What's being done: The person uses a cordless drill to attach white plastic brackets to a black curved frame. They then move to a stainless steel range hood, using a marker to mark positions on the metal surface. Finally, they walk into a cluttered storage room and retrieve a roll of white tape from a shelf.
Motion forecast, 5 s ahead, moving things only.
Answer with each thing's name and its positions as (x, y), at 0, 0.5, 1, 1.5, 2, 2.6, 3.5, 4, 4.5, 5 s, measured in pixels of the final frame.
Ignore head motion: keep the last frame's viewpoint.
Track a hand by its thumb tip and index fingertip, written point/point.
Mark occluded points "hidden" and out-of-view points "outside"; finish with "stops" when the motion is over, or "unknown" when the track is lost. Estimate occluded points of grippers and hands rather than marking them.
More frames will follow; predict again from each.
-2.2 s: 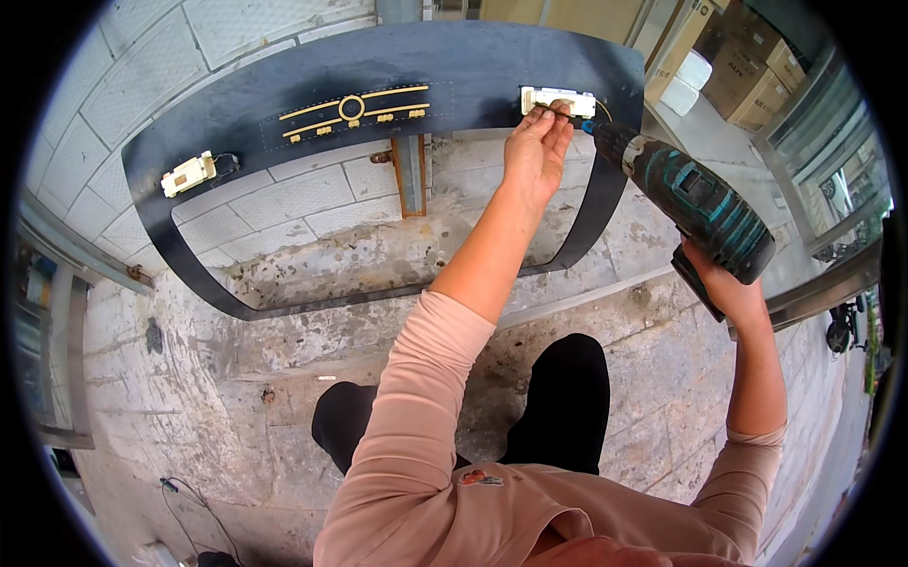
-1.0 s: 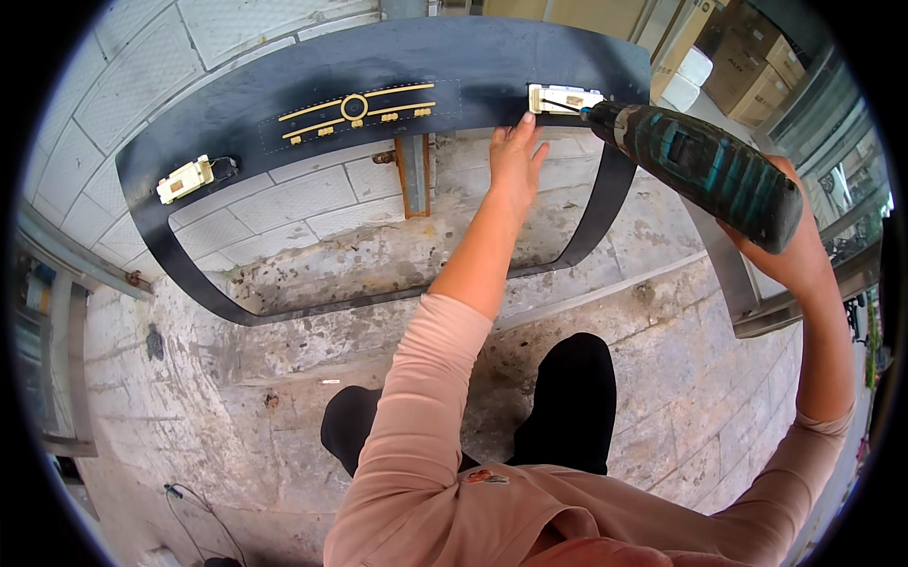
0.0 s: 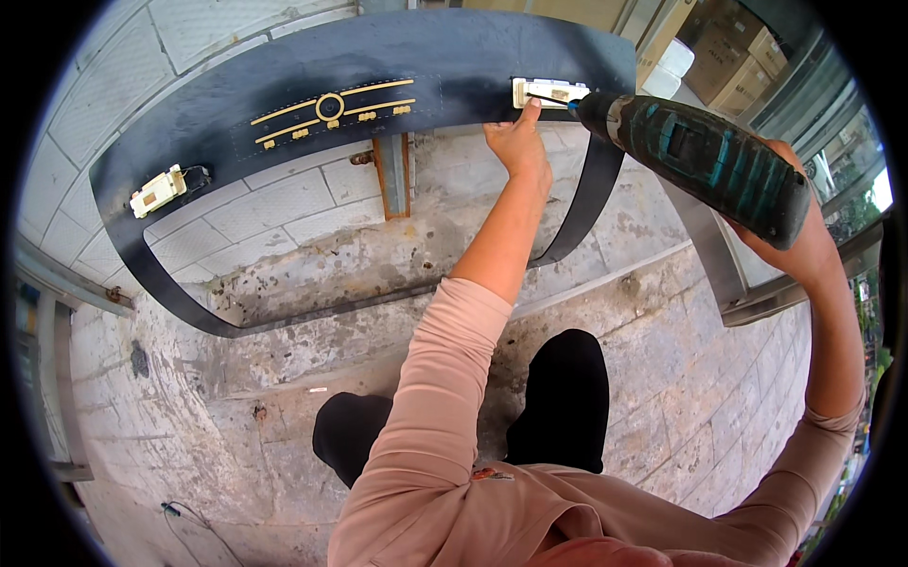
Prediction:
teal and black cordless drill: (698, 156) (699, 161) (691, 259) (426, 347) (414, 352) (333, 457) outside outside outside outside
black curved frame panel: (333, 118) (333, 118) (333, 118) (333, 118) (336, 122) (350, 136) (355, 187) (366, 146) (343, 137) (214, 465)
left hand: (538, 103)/(505, 97) (533, 103)/(503, 97) (521, 216)/(512, 210) (367, 320)/(408, 317) (382, 326)/(398, 331) (291, 451)/(308, 442) outside outside outside outside
right hand: (734, 208)/(735, 147) (733, 205)/(733, 153) (661, 300)/(665, 269) (463, 363)/(428, 319) (368, 72)/(334, 35) (343, 56)/(336, 35) (355, 115)/(350, 117) (358, 78)/(334, 58) (318, 57)/(278, 50) (312, 558)/(263, 521)

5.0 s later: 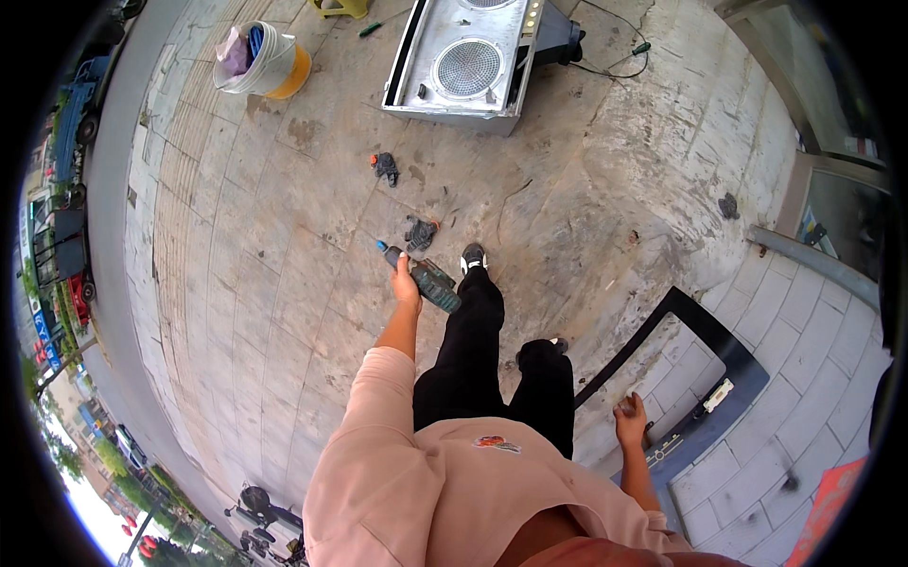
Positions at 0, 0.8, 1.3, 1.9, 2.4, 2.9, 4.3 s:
teal and black cordless drill: (428, 281) (377, 246) (380, 247) (386, 248) (382, 246) (393, 262) (393, 249)
left hand: (401, 254)/(407, 255) (354, 227)/(364, 232) (357, 231)/(369, 236) (356, 237)/(361, 254) (358, 240)/(356, 247) (369, 256)/(361, 264) (348, 321)/(330, 323)
right hand: (616, 410)/(634, 393) (560, 157)/(561, 142) (539, 74)/(533, 73) (534, 84)/(526, 83) (533, 95)/(523, 83) (536, 90)/(553, 83) (556, 156)/(568, 146)

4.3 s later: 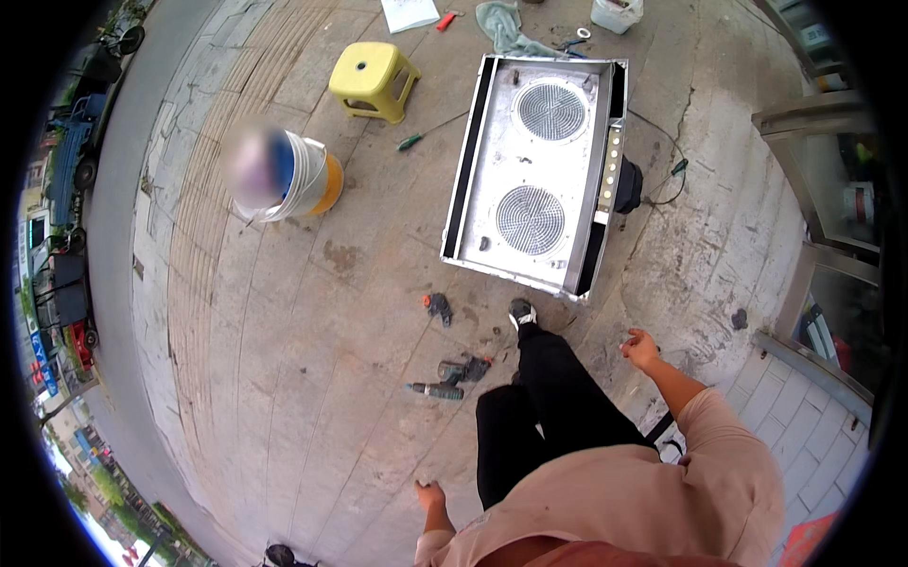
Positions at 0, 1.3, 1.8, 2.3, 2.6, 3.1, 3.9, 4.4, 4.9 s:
roll of white tape: (583, 33) (583, 33) (583, 33) (583, 33) (583, 33) (583, 33) (603, 17) (524, 74) (541, 76)
left hand: (435, 479)/(415, 477) (265, 116)/(269, 107) (323, 19)/(327, 17) outside (544, 15)/(551, 17) (576, 32)/(580, 33) (597, 17)/(602, 17) (529, 60)/(537, 69) (561, 65)/(565, 65)
right hand: (622, 346)/(629, 330) (474, 299)/(497, 298) (505, 119)/(519, 132) (497, 101)/(504, 117) (500, 90)/(509, 98) (501, 115)/(512, 121) (516, 84)/(531, 85) (514, 66)/(532, 68) (535, 73)/(547, 67)

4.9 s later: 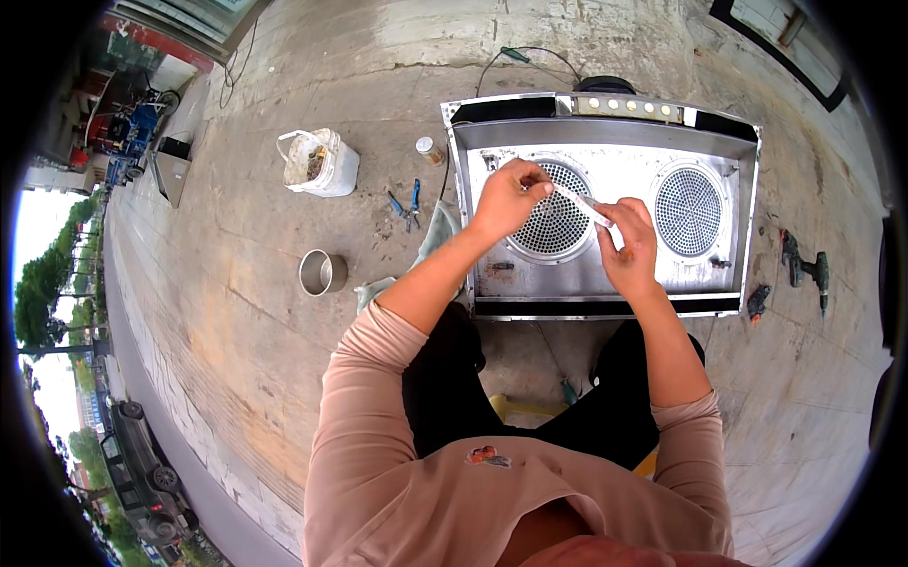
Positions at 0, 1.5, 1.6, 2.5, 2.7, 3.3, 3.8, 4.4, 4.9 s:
roll of white tape: (599, 215) (555, 94) (555, 94) (585, 95) (584, 96) (573, 109) (647, 169) (595, 234) (641, 259)
left hand: (545, 188)/(541, 182) (447, 108)/(433, 105) (449, 105)/(435, 101) (535, 102)/(531, 88) (550, 94)/(547, 92) (550, 93)/(548, 93) (601, 137)/(603, 128) (537, 222)/(537, 220) (564, 227)/(562, 222)
right hand: (602, 227)/(599, 204) (546, 96)/(557, 97) (546, 96)/(557, 98) (580, 94)/(584, 93) (580, 95)/(586, 95) (573, 111)/(577, 114) (641, 165)/(646, 160) (599, 240)/(601, 237) (638, 266)/(638, 261)

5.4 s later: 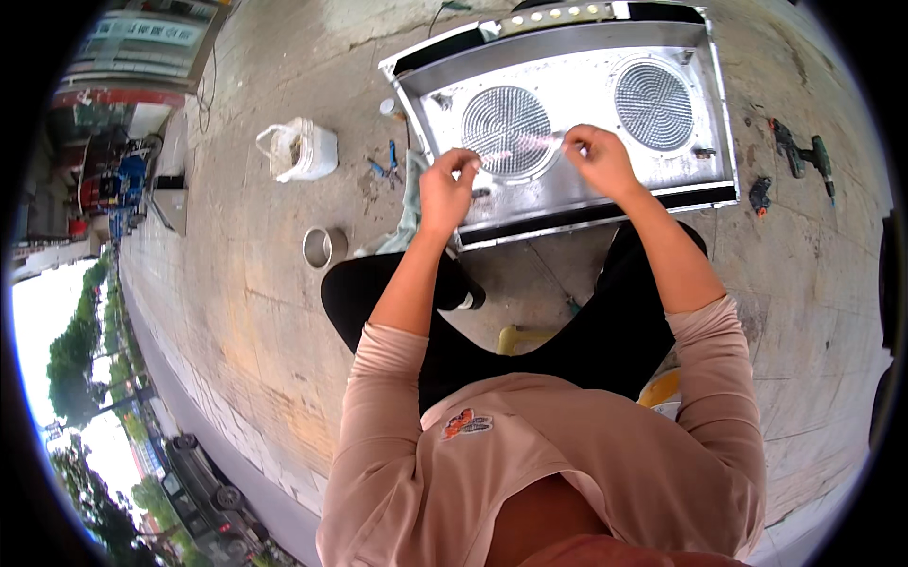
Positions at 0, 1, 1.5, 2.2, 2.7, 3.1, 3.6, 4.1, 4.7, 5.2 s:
roll of white tape: (566, 142) (514, 170) (516, 165) (515, 162) (510, 167) (503, 172) (518, 176) (514, 144) (507, 158) (502, 159)
left hand: (467, 161)/(465, 157) (455, 242)/(456, 237) (457, 234)/(457, 228) (457, 237)/(454, 229) (446, 220)/(439, 212) (479, 174)/(482, 167) (482, 189)/(478, 185) (427, 195)/(422, 187) (447, 220)/(449, 212) (448, 211)/(447, 205)
right hand: (576, 139)/(574, 137) (521, 178)/(528, 178) (522, 174)/(529, 173) (521, 170)/(528, 170) (517, 175)/(522, 176) (510, 186)/(515, 181) (512, 176)/(521, 179) (523, 155)/(520, 151) (514, 169)/(515, 167) (510, 171)/(512, 169)

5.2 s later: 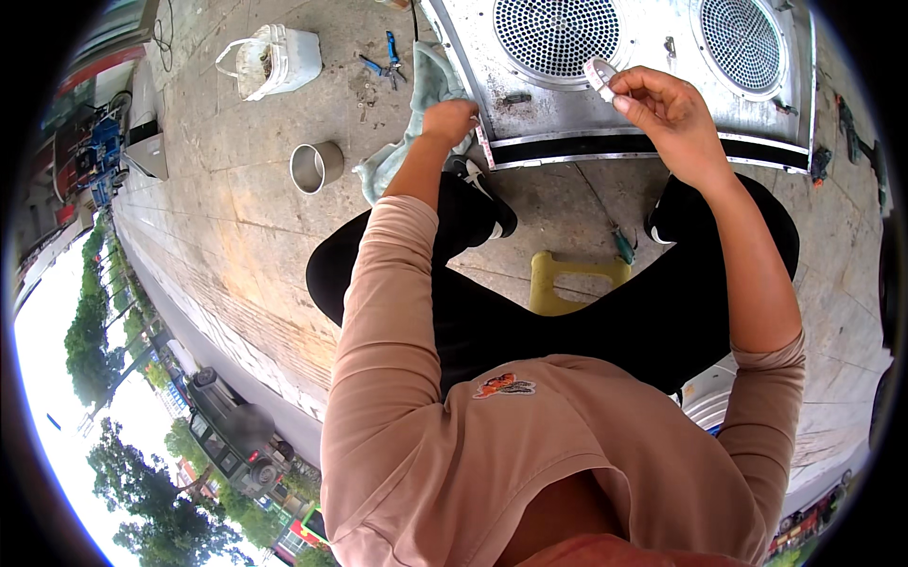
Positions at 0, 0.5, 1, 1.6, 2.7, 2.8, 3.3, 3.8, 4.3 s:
roll of white tape: (602, 78) (596, 75) (591, 63) (564, 229) hidden hidden hidden hidden hidden
left hand: (475, 124)/(473, 115) (473, 119)/(459, 109) (475, 129)/(472, 124) (389, 261)/(384, 239) (337, 263)/(329, 236) (298, 267)/(291, 245) (321, 479)/(332, 479) (182, 336)/(190, 337) (149, 306)/(158, 309)
right hand: (615, 100)/(614, 95) (611, 97)/(611, 93) (605, 86)/(604, 82) (565, 228)/(559, 215) (527, 228)/(524, 198) (550, 173)/(559, 132) (111, 88)/(157, 32) (147, 64)/(162, 50) (104, 92)/(112, 84)

